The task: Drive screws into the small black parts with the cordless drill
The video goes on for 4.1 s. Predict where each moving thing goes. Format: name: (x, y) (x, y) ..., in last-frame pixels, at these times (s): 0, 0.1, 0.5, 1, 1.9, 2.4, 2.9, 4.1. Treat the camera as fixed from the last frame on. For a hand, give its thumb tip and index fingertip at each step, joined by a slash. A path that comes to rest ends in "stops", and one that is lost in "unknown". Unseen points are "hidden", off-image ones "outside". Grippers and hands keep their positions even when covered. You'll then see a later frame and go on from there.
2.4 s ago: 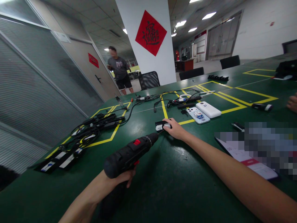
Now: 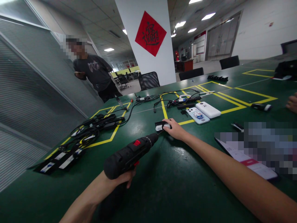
black and red cordless drill: (127, 160) (126, 160) (125, 162) (139, 175) (161, 177) (173, 178) (170, 177) (170, 177)
left hand: (135, 172)/(138, 164) (134, 172)/(139, 161) (132, 175)/(138, 162) (143, 183)/(148, 166) unknown

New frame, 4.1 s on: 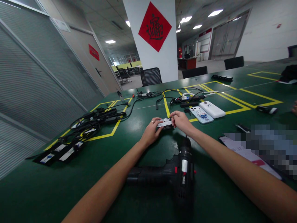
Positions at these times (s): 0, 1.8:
left hand: (164, 127)/(164, 122) (120, 146)/(105, 128)
right hand: (174, 117)/(168, 117) (165, 129)/(166, 126)

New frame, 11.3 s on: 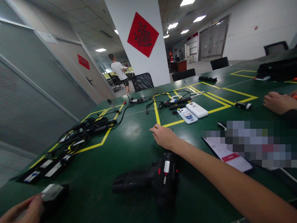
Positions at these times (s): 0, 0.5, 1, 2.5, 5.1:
small black part with white label: hidden hidden (118, 146) (150, 131) (152, 130)
right hand: (155, 133)/(151, 131) (155, 133)/(150, 131) (154, 133)/(150, 131) (157, 129)/(155, 129) (151, 132)/(152, 124)

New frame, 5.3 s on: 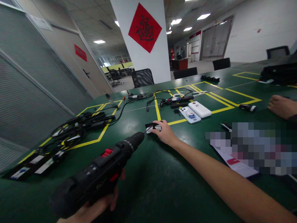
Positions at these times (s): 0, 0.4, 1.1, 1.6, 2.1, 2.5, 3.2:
black and red cordless drill: (103, 173) (107, 167) (109, 164) (110, 163) (111, 162) (112, 160) (113, 158)
left hand: (116, 191)/(121, 174) (118, 183)/(121, 172) (118, 179)/(122, 180) (118, 179)/(122, 172) (120, 175)/(125, 170) (121, 174)/(126, 170) (123, 172)/(129, 163)

